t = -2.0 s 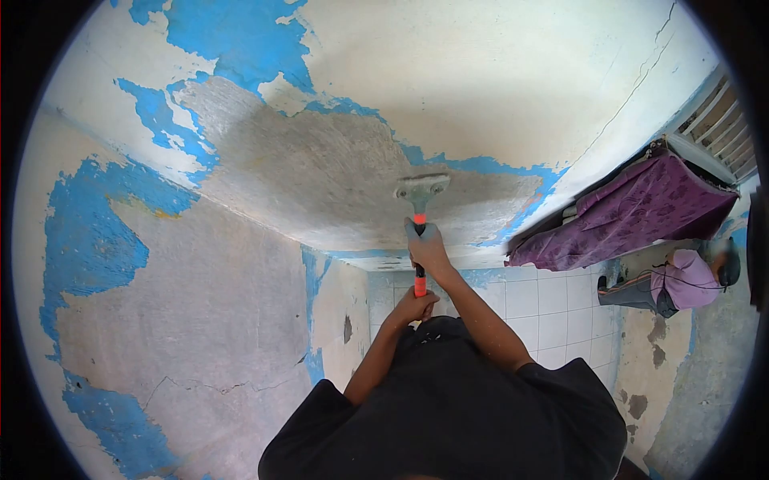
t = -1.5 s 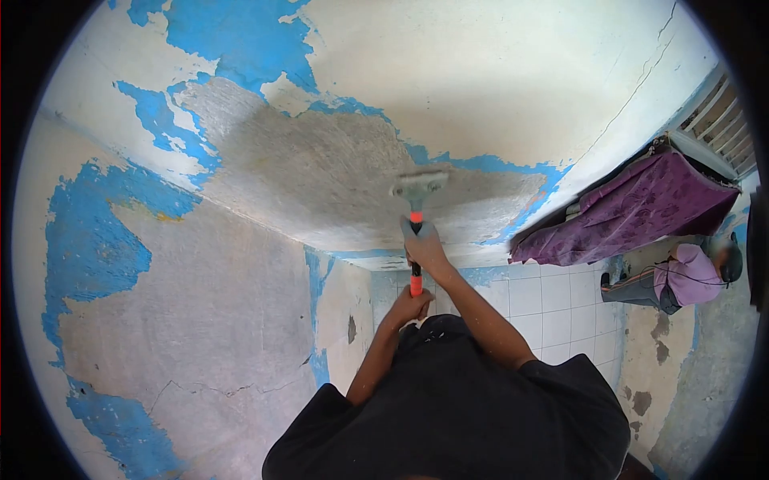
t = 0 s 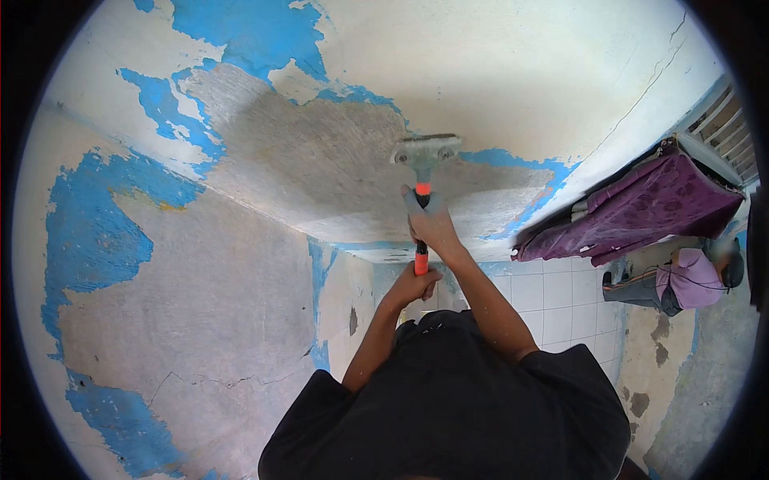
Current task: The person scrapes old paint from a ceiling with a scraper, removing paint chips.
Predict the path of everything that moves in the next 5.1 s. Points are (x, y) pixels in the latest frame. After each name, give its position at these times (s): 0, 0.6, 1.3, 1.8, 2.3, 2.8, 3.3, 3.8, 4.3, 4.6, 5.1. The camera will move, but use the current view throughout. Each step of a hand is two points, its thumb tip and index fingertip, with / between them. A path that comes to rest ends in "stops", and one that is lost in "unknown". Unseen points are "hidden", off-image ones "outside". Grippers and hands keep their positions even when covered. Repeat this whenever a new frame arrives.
paint scraper with orange and black handle: (423, 188) (429, 202) (435, 198) (435, 190) (438, 196) (431, 200) (433, 212) (449, 213) (457, 208) (457, 213) (464, 206)
left hand: (441, 273)/(429, 283) (447, 281)/(437, 290) (451, 284)/(438, 292) (456, 275)/(444, 284) (456, 280)/(444, 289) (454, 278)/(443, 287) (451, 289)/(440, 298) (455, 288)/(448, 296) (463, 290)/(453, 299) (465, 287)/(455, 297) (472, 287)/(463, 296)
right hand: (405, 192)/(415, 218) (413, 204)/(422, 228) (420, 199)/(428, 225) (420, 195)/(428, 221) (422, 197)/(430, 222) (418, 202)/(424, 226) (423, 216)/(430, 239) (435, 208)/(442, 232) (442, 208)/(450, 233) (444, 211)/(452, 234) (449, 206)/(458, 230)

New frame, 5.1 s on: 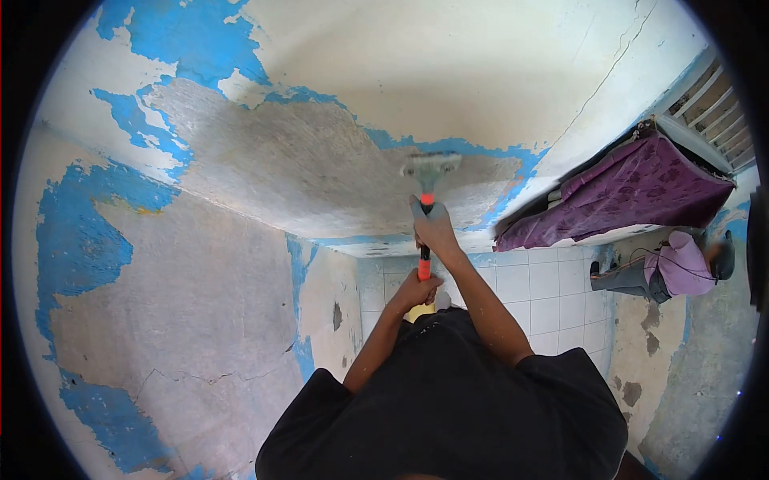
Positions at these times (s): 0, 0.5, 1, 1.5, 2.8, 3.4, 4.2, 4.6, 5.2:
paint scraper with orange and black handle: (428, 198) (432, 193) (436, 203) (431, 209) (433, 184) (440, 210) (459, 193) (461, 191) (452, 209)
left hand: (441, 279)/(431, 288) (446, 272)/(437, 283) (452, 280)/(443, 289) (450, 287)/(440, 294) (452, 263)/(443, 274) (456, 285)/(447, 294) (469, 271)/(462, 281) (475, 272)/(465, 282) (469, 278)/(461, 287)
right hand: (411, 199)/(420, 222) (418, 191)/(426, 217) (423, 204)/(432, 226) (419, 210)/(428, 231) (417, 185)/(426, 212) (427, 211)/(435, 232) (446, 191)/(453, 217) (447, 190)/(455, 216) (440, 207)/(448, 228)

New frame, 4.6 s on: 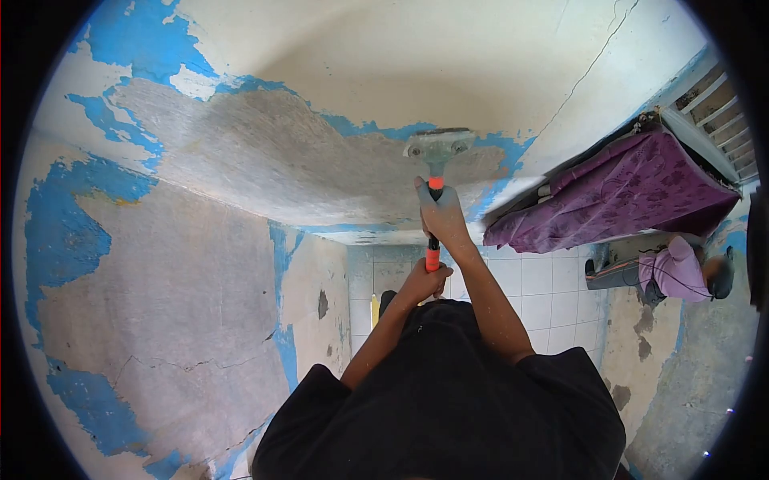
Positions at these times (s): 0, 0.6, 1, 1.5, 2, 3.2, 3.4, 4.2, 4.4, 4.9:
paint scraper with orange and black handle: (436, 182) (430, 201) (431, 193) (429, 200) (428, 191) (419, 202) (418, 195) (418, 193) (420, 199) (423, 186)
left hand: (450, 269)/(439, 280) (446, 275)/(438, 284) (449, 272)/(439, 282) (444, 281)/(437, 288) (443, 276)/(434, 283) (442, 283)/(432, 291) (444, 280)/(434, 288) (440, 281)/(431, 289) (438, 284)/(429, 292) (436, 274)/(425, 283)
right hand: (417, 181)/(426, 209) (414, 198)/(422, 222) (416, 193)/(423, 217) (414, 197)/(422, 219) (412, 190)/(421, 215) (404, 201)/(414, 224) (403, 195)/(414, 219) (402, 193)/(412, 220) (404, 199)/(414, 224) (405, 188)/(414, 216)

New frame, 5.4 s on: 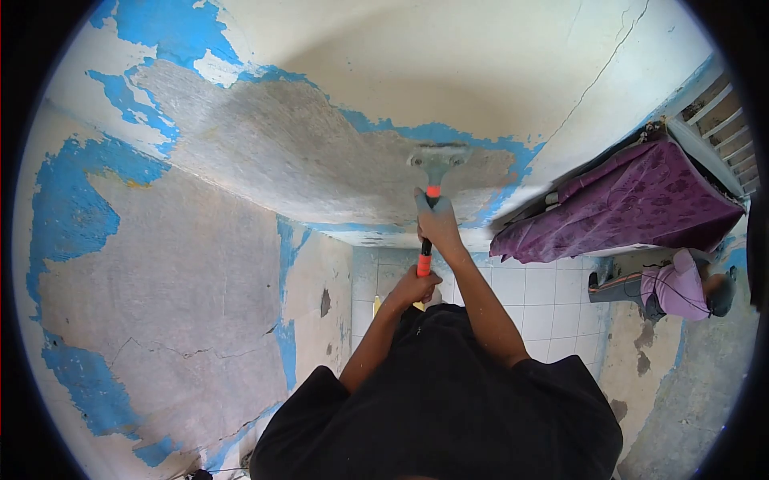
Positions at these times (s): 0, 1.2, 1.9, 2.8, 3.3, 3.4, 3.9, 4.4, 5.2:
paint scraper with orange and black handle: (434, 191) (425, 190) (415, 198) (414, 196) (416, 199) (419, 189) (424, 188) (422, 187) (416, 200)
right hand: (415, 189)/(424, 214) (409, 192)/(418, 216) (400, 200)/(409, 222) (399, 196)/(409, 219) (402, 198)/(410, 222) (403, 191)/(413, 217) (408, 188)/(415, 213) (406, 185)/(414, 212) (402, 200)/(411, 222)

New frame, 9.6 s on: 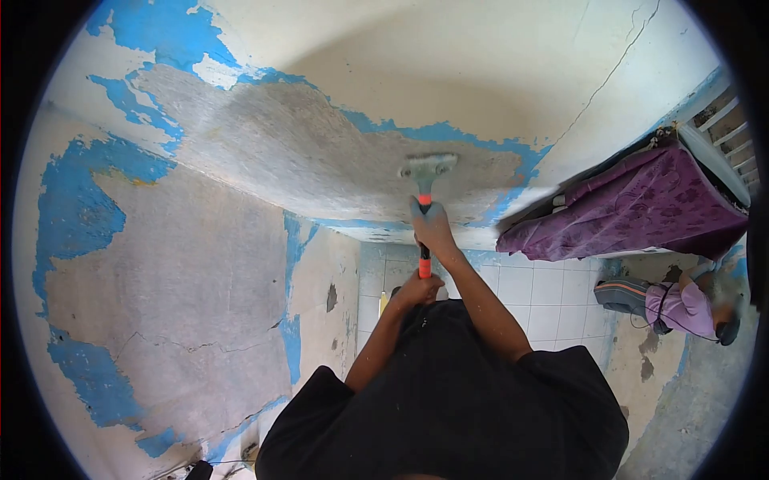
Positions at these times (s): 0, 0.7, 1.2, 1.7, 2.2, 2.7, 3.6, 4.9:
paint scraper with orange and black handle: (424, 199) (420, 192) (419, 198) (419, 190) (419, 200) (413, 195) (404, 201) (405, 199)
left hand: (444, 283)/(432, 288) (439, 281)/(424, 286) (439, 286)/(426, 291) (437, 281)/(424, 287) (425, 287)/(415, 295) (419, 275)/(409, 282) (424, 274)/(415, 284) (423, 277)/(414, 287)
right hand: (410, 197)/(418, 221) (405, 193)/(411, 218) (405, 199)/(411, 223) (400, 193)/(412, 217) (417, 204)/(408, 227) (406, 193)/(399, 217) (396, 197)/(394, 222) (399, 196)/(396, 224)

